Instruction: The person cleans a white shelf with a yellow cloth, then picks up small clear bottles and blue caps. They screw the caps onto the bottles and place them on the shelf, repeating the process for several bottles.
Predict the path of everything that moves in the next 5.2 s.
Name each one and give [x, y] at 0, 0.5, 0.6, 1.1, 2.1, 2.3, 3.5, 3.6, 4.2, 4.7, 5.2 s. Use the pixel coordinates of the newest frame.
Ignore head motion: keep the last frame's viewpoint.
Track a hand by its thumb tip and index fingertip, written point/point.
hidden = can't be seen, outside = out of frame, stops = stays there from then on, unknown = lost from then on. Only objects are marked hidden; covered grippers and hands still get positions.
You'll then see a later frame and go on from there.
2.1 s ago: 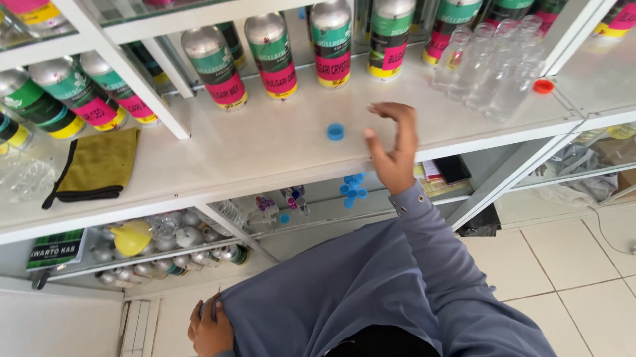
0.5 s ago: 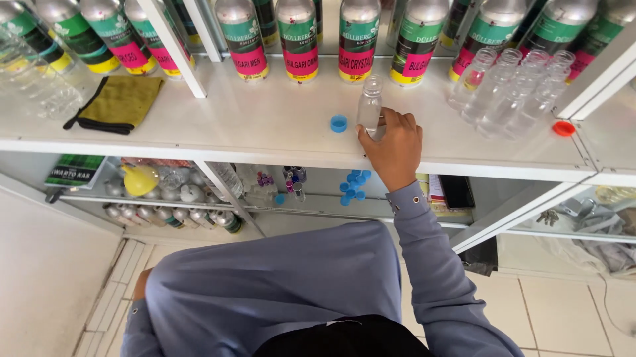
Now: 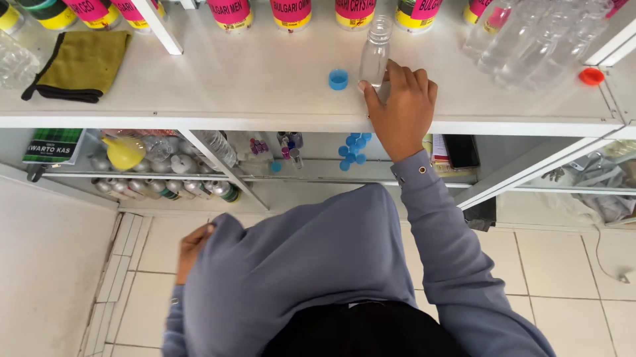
small clear plastic bottle: [375, 57] [342, 74] [342, 74] [342, 74] [342, 74] [351, 75] [347, 75] [346, 81] [354, 74] [243, 48] [183, 38]
blue screw cap: [338, 79] [338, 79] [338, 79] [326, 93] [397, 35] [375, 40] [372, 41] [371, 48] [367, 42] [245, 19] [173, 8]
left hand: [209, 231]/[217, 227] [261, 223]/[268, 220] [261, 225]/[270, 221] [264, 229]/[276, 228] [369, 93]/[354, 46] [366, 99]/[363, 53] [370, 94]/[363, 61] [369, 94]/[361, 61] [370, 93]/[350, 66] [265, 67]/[233, 50] [207, 55]/[167, 42]
right hand: [362, 89]/[386, 68] [356, 113]/[363, 107] [332, 124]/[336, 112] [328, 108]/[329, 101] [387, 44]/[410, 30] [366, 51]/[376, 20] [386, 31]/[375, 37] [382, 37]/[372, 38] [371, 45]/[377, 17] [383, 32]/[374, 35] [375, 32]/[368, 41]

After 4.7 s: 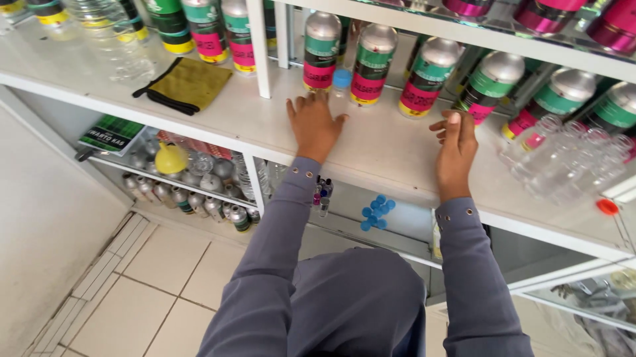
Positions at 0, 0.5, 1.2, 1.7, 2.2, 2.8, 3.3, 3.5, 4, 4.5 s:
small clear plastic bottle: [338, 99] [287, 80] [284, 73] [291, 81] stops
blue screw cap: [342, 78] [286, 57] [285, 52] [290, 53] stops
left hand: [344, 117]/[324, 98] [297, 96]/[271, 79] [291, 73]/[263, 75] [223, 74]/[242, 93] [223, 77]/[238, 96] [242, 69]/[252, 92] [288, 83]/[284, 100] [288, 77]/[284, 98] [287, 69]/[283, 94] [338, 235]/[331, 231]
right hand: [456, 115]/[444, 115] [449, 113]/[438, 119] [451, 112]/[436, 118] [451, 111]/[439, 117] [460, 130]/[451, 131] [396, 280]/[397, 265] [378, 253]/[381, 247] [366, 247]/[369, 243] [362, 224]/[363, 220] [362, 249]/[364, 243]

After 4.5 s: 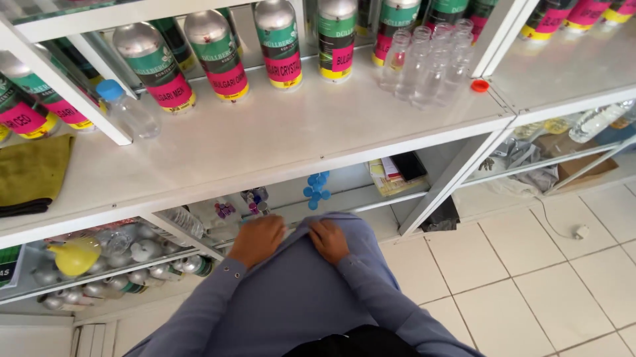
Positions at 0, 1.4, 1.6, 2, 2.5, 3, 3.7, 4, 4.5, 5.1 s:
blue screw cap: hidden hidden hidden hidden hidden hidden [327, 200] [343, 192] [304, 133] [291, 137]
left hand: [282, 233]/[275, 232] [276, 261]/[275, 258] [260, 247]/[252, 250] [240, 260]/[221, 263] [271, 236]/[266, 243] [312, 233]/[315, 237] [277, 296]/[270, 300] [275, 292]/[270, 297] [269, 294]/[269, 293] [269, 293]/[269, 294]
right hand: [311, 232]/[311, 225] [301, 252]/[297, 234] [302, 249]/[299, 230] [338, 207]/[341, 185] [391, 197]/[394, 188] [361, 207]/[363, 208] [330, 202]/[330, 199] [345, 198]/[346, 194] [309, 142]/[311, 136] [296, 144]/[286, 130]

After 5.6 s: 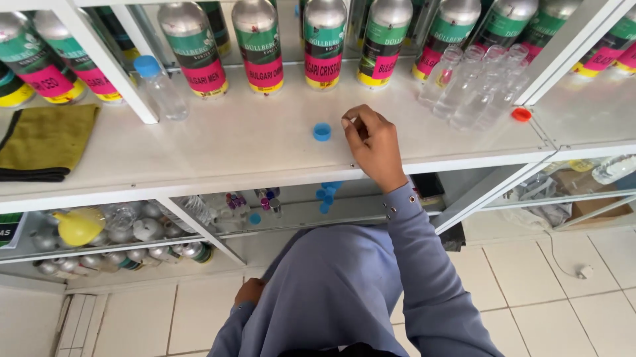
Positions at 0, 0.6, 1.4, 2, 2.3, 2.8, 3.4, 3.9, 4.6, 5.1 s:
small clear plastic bottle: [476, 99] [476, 99] [481, 99] [478, 98] [468, 93] [375, 100] [314, 106] [308, 109] stops
blue screw cap: [322, 132] [322, 132] [322, 132] [322, 132] [322, 132] [322, 132] [322, 132] [322, 132] [304, 146] [339, 143]
left hand: [270, 281]/[265, 286] [264, 289]/[263, 286] [264, 285]/[264, 281] [296, 302]/[271, 300] outside [253, 297]/[244, 285] [299, 109]/[287, 100] [312, 137]/[293, 121] [312, 165]/[284, 127] [305, 119]/[283, 108]
right hand: [345, 122]/[348, 117] [472, 98]/[502, 103] [461, 105]/[493, 102] [461, 109]/[487, 103] [447, 108]/[471, 106] [362, 111]/[382, 95] [310, 127]/[322, 97] [342, 104]/[347, 104] [313, 150]/[312, 146] [330, 147]/[340, 136]

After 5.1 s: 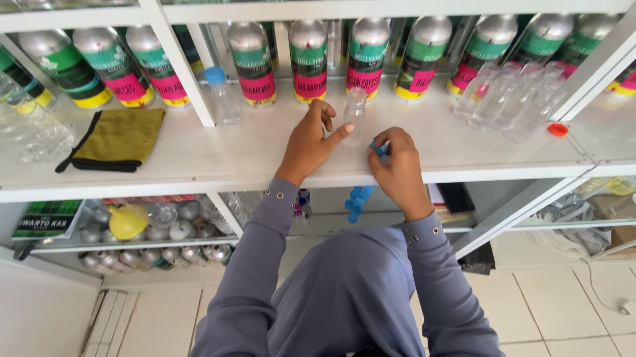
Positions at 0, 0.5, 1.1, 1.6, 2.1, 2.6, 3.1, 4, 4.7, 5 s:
small clear plastic bottle: [353, 116] [354, 122] [350, 122] [355, 124] [352, 123] [353, 122] [352, 119] [291, 107] [252, 100] [248, 100]
blue screw cap: [379, 148] [405, 83] [357, 98] [357, 103] [357, 101] [359, 99] [357, 95] [294, 81] [253, 74] [249, 73]
left hand: [351, 125]/[329, 115] [364, 138]/[345, 108] [355, 141]/[345, 122] [358, 142]/[348, 119] [358, 140]/[349, 113] [359, 140]/[347, 116] [356, 138]/[339, 117] [347, 159]/[333, 180] [350, 185]/[335, 207] [350, 183]/[335, 206]
right hand: [371, 150]/[381, 140] [395, 88]/[416, 80] [349, 103]/[356, 83] [357, 105]/[346, 97] [363, 94]/[351, 92] [350, 103]/[353, 86] [342, 118]/[356, 90] [291, 122]/[294, 105] [266, 114]/[266, 96] [264, 116]/[262, 97]

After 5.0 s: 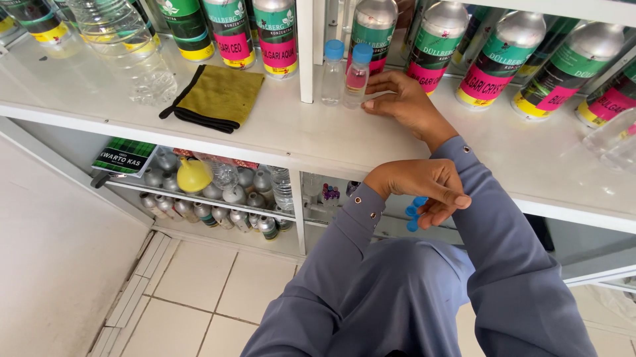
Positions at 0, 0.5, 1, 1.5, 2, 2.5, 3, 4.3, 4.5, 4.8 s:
blue screw cap: hidden hidden hidden hidden hidden hidden hidden [443, 228] [461, 245] [514, 157]
left hand: [470, 206]/[435, 224] [471, 206]/[436, 224] [447, 133]/[449, 147] [448, 118]/[435, 152] [465, 129]/[449, 165] [464, 128]/[448, 162] [458, 135]/[444, 165] [470, 139]/[455, 167] stops
right hand: [369, 104]/[369, 82] [374, 102]/[374, 81] [540, 197]/[522, 190] [514, 247]/[504, 248] [418, 229]/[413, 221] [424, 212]/[428, 197] [436, 200]/[441, 183] [438, 240]/[442, 220] [454, 245]/[463, 228] [507, 165]/[523, 158]

